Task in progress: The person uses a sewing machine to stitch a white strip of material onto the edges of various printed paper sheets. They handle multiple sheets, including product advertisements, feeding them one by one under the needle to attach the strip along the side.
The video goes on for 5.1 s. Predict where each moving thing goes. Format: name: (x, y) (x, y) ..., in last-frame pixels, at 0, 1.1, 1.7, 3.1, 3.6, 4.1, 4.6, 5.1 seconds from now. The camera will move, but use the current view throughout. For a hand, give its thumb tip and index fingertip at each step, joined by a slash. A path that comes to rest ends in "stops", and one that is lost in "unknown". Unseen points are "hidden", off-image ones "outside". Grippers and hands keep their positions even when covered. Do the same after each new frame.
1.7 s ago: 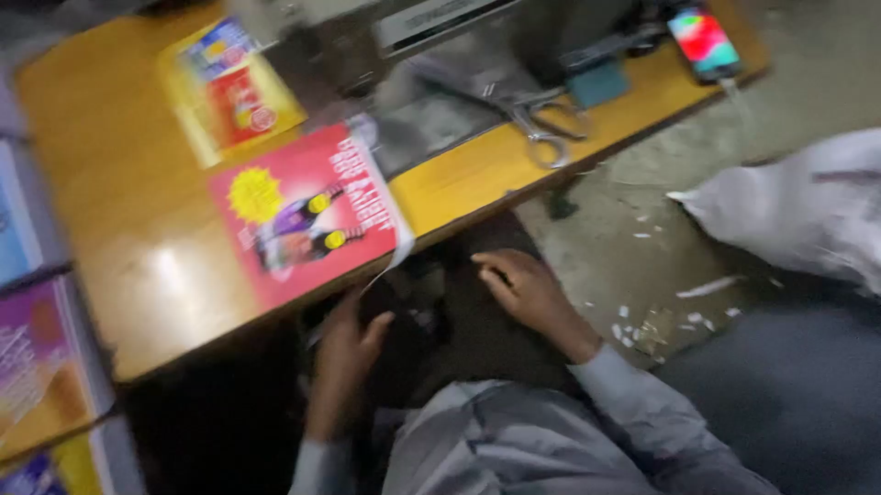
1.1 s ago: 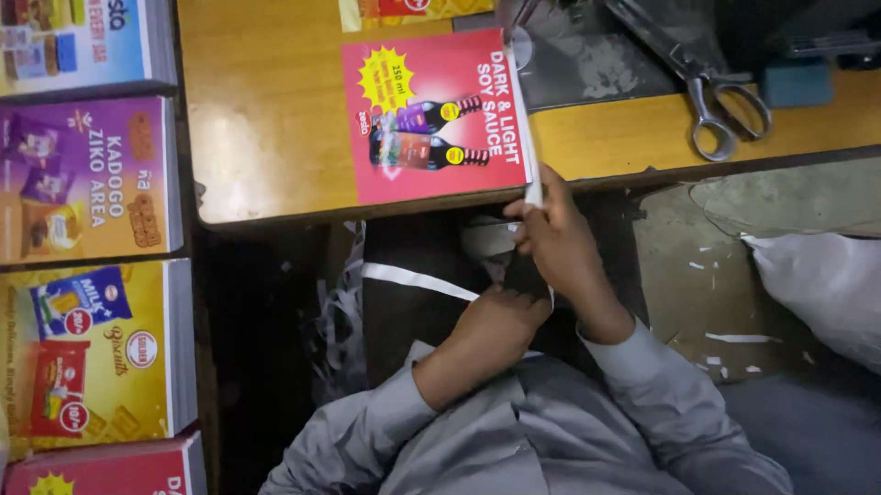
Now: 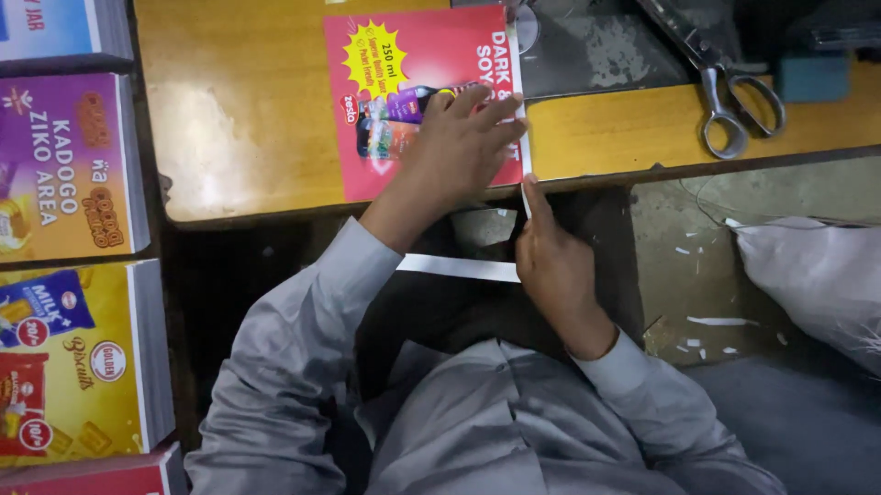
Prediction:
red soy sauce advert sheet: (421, 104) (417, 58) (413, 19) (415, 11) (412, 16) (412, 16) hidden hidden
long white fabric strip: (527, 172) (525, 144) (521, 117) (524, 132) (527, 162) (524, 141) (522, 130) (520, 129)
left hand: (510, 151)/(522, 125) (510, 146)/(522, 141) (504, 110)/(515, 101) (523, 85)/(522, 73) (532, 127)/(528, 92) (545, 182)/(528, 147) (542, 167)/(525, 141) (542, 166)/(527, 139)
right hand: (528, 230)/(532, 182) (534, 191)/(524, 156) (526, 155)/(522, 123) (534, 188)/(530, 145) (528, 236)/(533, 190) (530, 234)/(526, 188) (525, 220)/(527, 173) (526, 220)/(527, 173)

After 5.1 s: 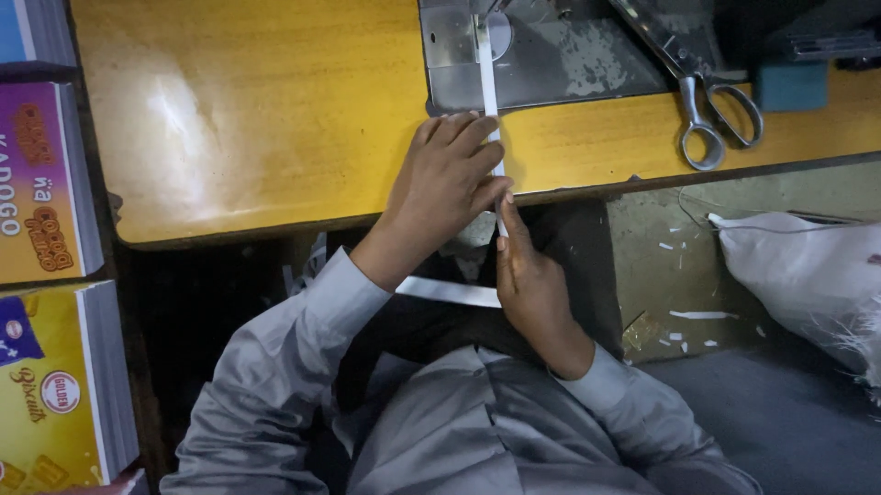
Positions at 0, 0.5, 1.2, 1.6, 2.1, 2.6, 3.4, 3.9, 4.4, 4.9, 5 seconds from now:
long white fabric strip: (494, 144) (499, 151) (501, 147) (483, 110) (477, 94) (481, 110) (496, 107) (500, 101) (499, 111) (473, 160) (499, 67)
large metal scissors: (691, 83) (691, 83) (691, 83) (676, 81) (690, 88) (688, 97) (648, 68) (671, 63) (697, 58) (725, 52) (729, 48)
left hand: (518, 182)/(502, 155) (506, 162)/(497, 132) (490, 117)/(475, 109) outside outside outside outside outside outside (509, 75)/(474, 67) (512, 105)/(485, 84)
right hand: (501, 239)/(501, 190) (505, 234)/(506, 186) (504, 215)/(509, 167) (686, 123)/(694, 118) (690, 128)/(702, 93) (676, 137)/(697, 132) (645, 106)/(662, 103) unknown

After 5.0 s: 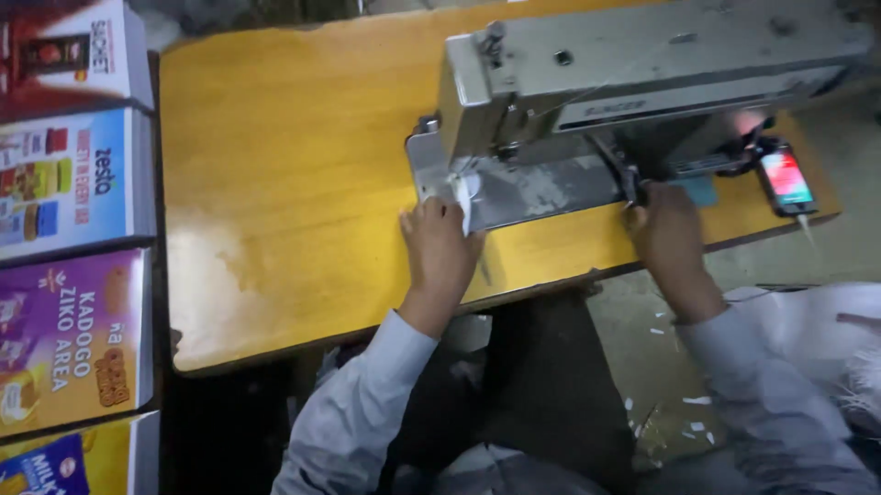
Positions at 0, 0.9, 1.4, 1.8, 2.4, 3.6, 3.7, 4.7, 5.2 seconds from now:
long white fabric strip: (468, 206) (497, 279) (484, 263) (482, 241) (484, 254) (488, 266) (489, 266) (487, 273) (481, 256)
left hand: (481, 232)/(459, 220) outside (467, 308)/(451, 287) (498, 253)/(480, 214) (486, 249)/(474, 219) (499, 284)/(486, 260) (504, 291)/(487, 267) (485, 255)/(474, 232) (486, 264)/(479, 250)
right hand: (634, 209)/(645, 187) (502, 308)/(495, 267) (497, 314)/(489, 274) (509, 311)/(492, 274) (503, 309)/(488, 277) (509, 335)/(500, 299) (510, 336)/(499, 302) (502, 324)/(496, 287) (497, 309)/(491, 272)

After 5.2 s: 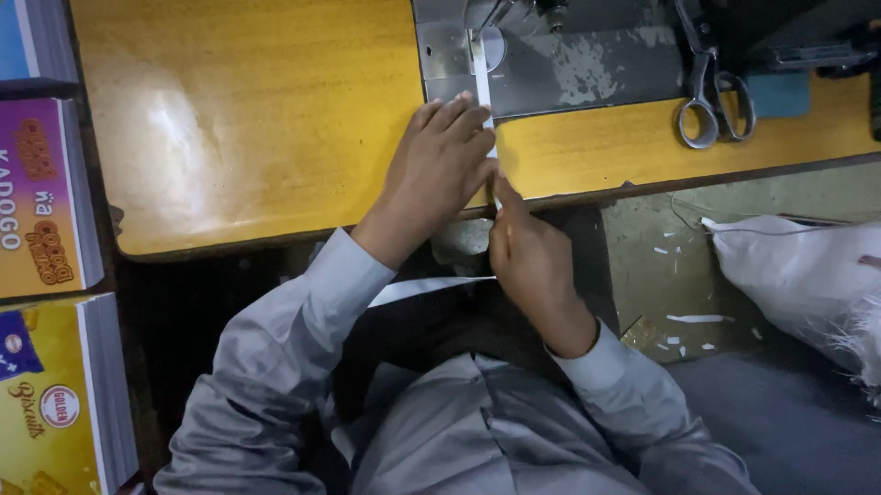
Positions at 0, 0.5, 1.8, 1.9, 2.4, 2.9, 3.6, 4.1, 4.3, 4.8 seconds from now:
long white fabric strip: (491, 151) (496, 173) (500, 150) (501, 150) (503, 157) (498, 160) (500, 215) (497, 218) (496, 207) (494, 193)
red and white tomato sachet advert sheet: hidden hidden hidden hidden outside outside (392, 172) (396, 160) (394, 157) (387, 112)
left hand: (496, 162)/(489, 142) (500, 153)/(490, 124) outside outside outside outside (490, 247)/(484, 236) (492, 193)/(502, 153) (507, 208)/(496, 162) (497, 188)/(495, 160)
right hand: (501, 220)/(501, 173) (505, 237)/(504, 193) (511, 239)/(510, 197) (511, 240)/(513, 197) (515, 241)/(514, 202) (508, 244)/(508, 205) (510, 240)/(503, 197) (500, 272)/(497, 221) (500, 270)/(495, 221) (499, 250)/(492, 200)

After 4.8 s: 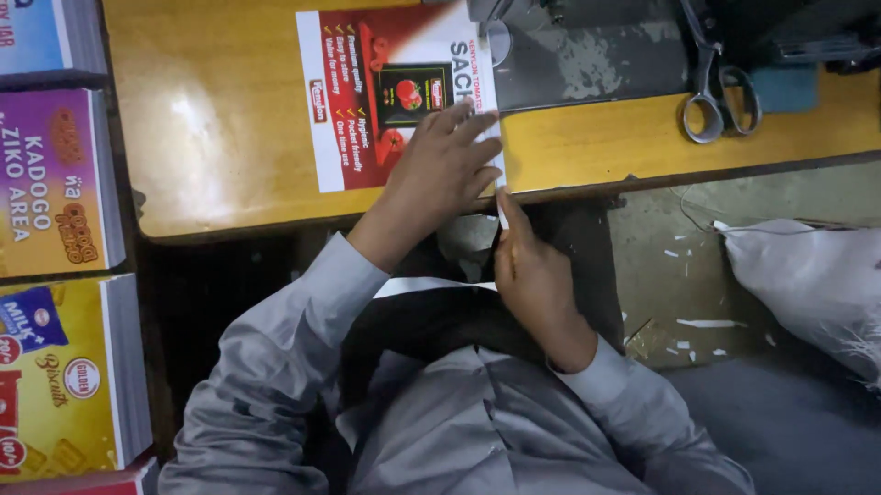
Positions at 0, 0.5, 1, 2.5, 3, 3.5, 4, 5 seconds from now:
long white fabric strip: (500, 179) (498, 159) (494, 124) (504, 167) (495, 168) (519, 225) (507, 210) (505, 208)
red and white tomato sachet advert sheet: (396, 96) (397, 46) (388, 15) (376, 26) stops
blue and yellow Zesta advert sheet: (33, 34) (33, 34) (33, 34) (33, 34) (16, 50) (437, 134) (405, 139) (407, 155)
left hand: (502, 175)/(501, 148) (486, 146)/(496, 139) (472, 99)/(482, 86) (206, 66)/(152, 23) (56, 31)/(63, 46) (506, 227)/(493, 227) (486, 215)/(476, 219) (491, 168)/(493, 127)
right hand: (503, 235)/(497, 186) (502, 189)/(494, 149) (498, 136)/(491, 98) (512, 246)/(510, 206) (507, 245)/(504, 203) (524, 237)/(517, 199) (518, 241)/(514, 202) (510, 247)/(510, 207)

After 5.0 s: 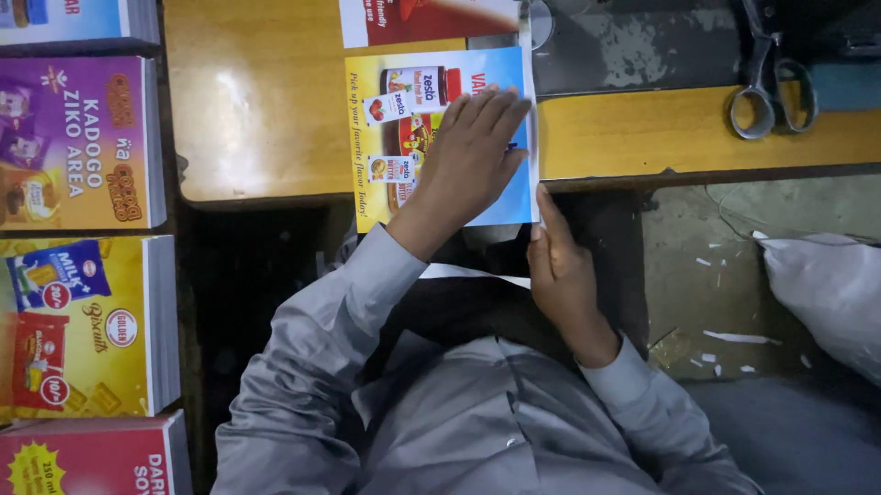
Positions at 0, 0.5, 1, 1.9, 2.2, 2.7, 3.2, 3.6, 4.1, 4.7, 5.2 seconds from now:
long white fabric strip: (534, 193) (534, 183) (533, 179) (530, 151) (530, 129) (528, 110) (525, 80) (527, 118) (523, 123) (523, 151) (529, 152)
blue and yellow Zesta advert sheet: (438, 140) (436, 137) (431, 129) (432, 73) (435, 50) (430, 16) (423, 6) (412, 18) (396, 11) stops
purple Kadogo advert sheet: (72, 143) (72, 143) (72, 143) (72, 143) (72, 143) (72, 143) (72, 143) (72, 143) (72, 143) (76, 135) (60, 129)
left hand: (523, 151)/(529, 109) (541, 164)/(528, 120) (539, 161)/(525, 116) (520, 148)/(521, 139) (520, 120)/(523, 115) (510, 68)/(513, 68) (515, 43)/(511, 43) (518, 91)/(524, 76) (523, 189)/(528, 168) (153, 158)/(109, 152) (120, 118)/(117, 106)
right hand: (537, 233)/(539, 192) (534, 240)/(536, 195) (528, 237)/(537, 191) (531, 199)/(534, 156) (536, 173)/(531, 129) (534, 129)/(530, 90) (530, 100)/(526, 64) (538, 146)/(525, 115) (532, 221)/(527, 178) (533, 232)/(532, 192) (534, 232)/(537, 193)

